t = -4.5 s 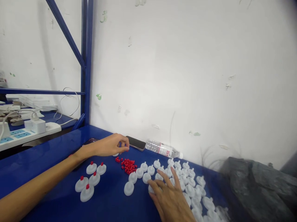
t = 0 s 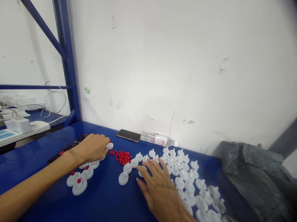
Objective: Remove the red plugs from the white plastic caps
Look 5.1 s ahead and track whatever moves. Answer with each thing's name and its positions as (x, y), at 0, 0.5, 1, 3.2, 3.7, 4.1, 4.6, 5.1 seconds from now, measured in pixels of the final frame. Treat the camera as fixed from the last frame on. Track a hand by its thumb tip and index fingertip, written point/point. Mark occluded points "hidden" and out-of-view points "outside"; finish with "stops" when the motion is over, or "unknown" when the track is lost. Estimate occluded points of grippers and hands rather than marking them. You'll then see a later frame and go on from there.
white plastic cap: (141, 173) (141, 173) (144, 172) hidden (123, 138) (116, 146) stops
right hand: (140, 178)/(136, 168) (142, 180)/(138, 174) (149, 178)/(139, 175) unknown

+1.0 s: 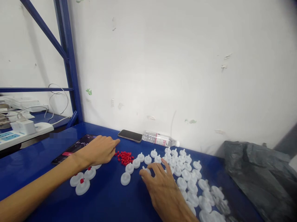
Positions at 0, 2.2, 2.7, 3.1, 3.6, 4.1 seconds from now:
white plastic cap: (146, 172) hidden (124, 138) (118, 147) stops
left hand: (114, 147)/(115, 148) (128, 171)/(139, 174) (119, 137)/(125, 138) (114, 144)/(120, 145) (111, 147)/(113, 150) (113, 146)/(112, 150)

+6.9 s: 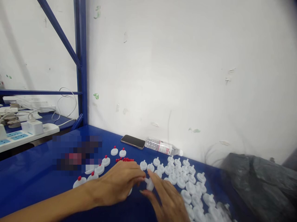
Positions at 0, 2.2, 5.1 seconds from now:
white plastic cap: (129, 192) (133, 191) (119, 164)
left hand: (138, 178)/(142, 183) (126, 169)/(127, 172) (117, 158)/(110, 165)

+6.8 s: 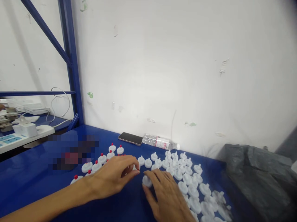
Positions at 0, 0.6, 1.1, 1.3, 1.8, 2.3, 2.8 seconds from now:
white plastic cap: (147, 181) (147, 181) (144, 184) (143, 186) (130, 144) (103, 152) hidden
left hand: (137, 170)/(136, 172) (140, 178)/(142, 178) unknown
right hand: (148, 184)/(143, 174) (147, 184)/(143, 174) (141, 194)/(142, 176) unknown

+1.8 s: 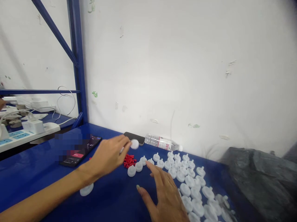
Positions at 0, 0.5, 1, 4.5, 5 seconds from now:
white plastic cap: (135, 144) (108, 150) hidden (105, 150) (105, 150)
white plastic cap: hidden hidden hidden (145, 181) (168, 146)
left hand: (130, 144)/(128, 148) (108, 141)/(108, 145) (121, 151)/(120, 156) unknown
right hand: (144, 187)/(147, 163) (143, 188)/(138, 174) (142, 189)/(136, 180) (146, 187)/(144, 171) (166, 146)/(163, 146)

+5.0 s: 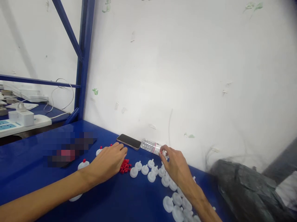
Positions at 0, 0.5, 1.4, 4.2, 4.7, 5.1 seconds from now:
white plastic cap: (164, 154) (158, 154) (149, 156) (149, 163) (151, 165) (142, 172)
left hand: (123, 154)/(121, 159) (121, 165)/(120, 168) (131, 155)/(132, 157) (129, 170)/(125, 172) (133, 166)/(136, 166) unknown
right hand: (162, 154)/(159, 153) (156, 152)/(155, 152) (149, 158)/(147, 154) (147, 164)/(148, 164) (151, 167)/(149, 167) (137, 180)/(139, 170)

